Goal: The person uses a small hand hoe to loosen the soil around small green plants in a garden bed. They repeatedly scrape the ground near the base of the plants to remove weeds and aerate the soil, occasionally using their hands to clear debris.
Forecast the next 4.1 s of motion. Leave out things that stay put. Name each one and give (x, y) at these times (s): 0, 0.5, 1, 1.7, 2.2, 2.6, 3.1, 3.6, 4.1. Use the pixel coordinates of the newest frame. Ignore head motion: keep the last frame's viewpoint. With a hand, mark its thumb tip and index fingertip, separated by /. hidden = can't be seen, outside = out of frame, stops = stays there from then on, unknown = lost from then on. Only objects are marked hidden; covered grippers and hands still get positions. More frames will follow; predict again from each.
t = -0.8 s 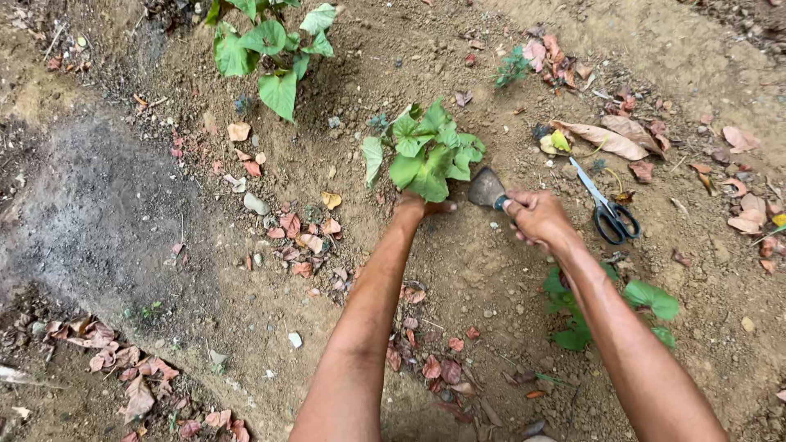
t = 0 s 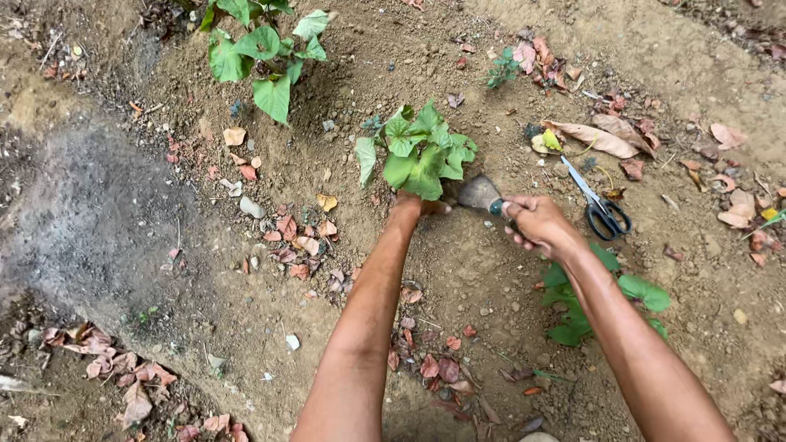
small metal hand hoe with green handle: (488, 200) (499, 189) (484, 160) (485, 165) (466, 194) (470, 208) (481, 180) (466, 217) (478, 201)
left hand: (448, 216)/(434, 179) (436, 205)/(443, 175) (398, 179)/(404, 170) (361, 141)/(357, 122) (408, 205)/(405, 198) (415, 209)/(411, 205) (416, 183)/(408, 178) (394, 158)/(378, 149) (420, 224)/(410, 213)
right hand: (505, 211)/(501, 204) (507, 198)/(508, 190) (498, 179)/(498, 169) (505, 177)/(505, 172) (486, 200)/(478, 192) (483, 216)/(477, 207) (496, 204)/(497, 182) (480, 223)/(479, 205) (488, 212)/(485, 198)

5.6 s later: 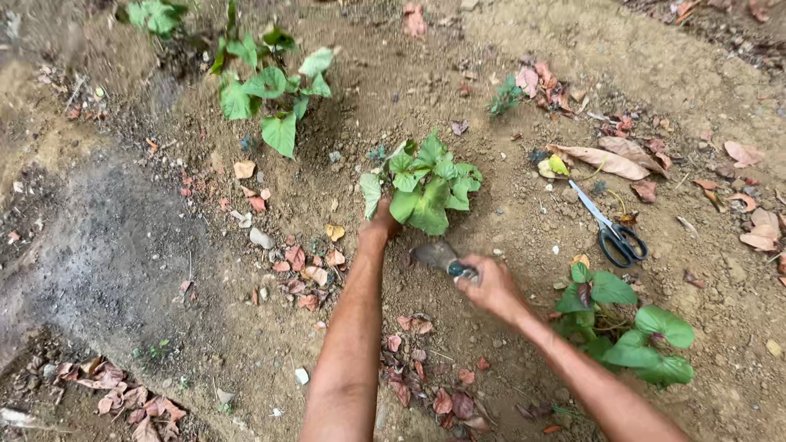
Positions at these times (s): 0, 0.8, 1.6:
small metal hand hoe with green handle: (447, 263) (461, 236) (440, 245)
left hand: (400, 211)/(393, 197) (409, 181)/(399, 184) (395, 197)/(393, 200)
right hand: (461, 278)/(461, 258) (477, 246)/(475, 235) (457, 258)/(456, 246)

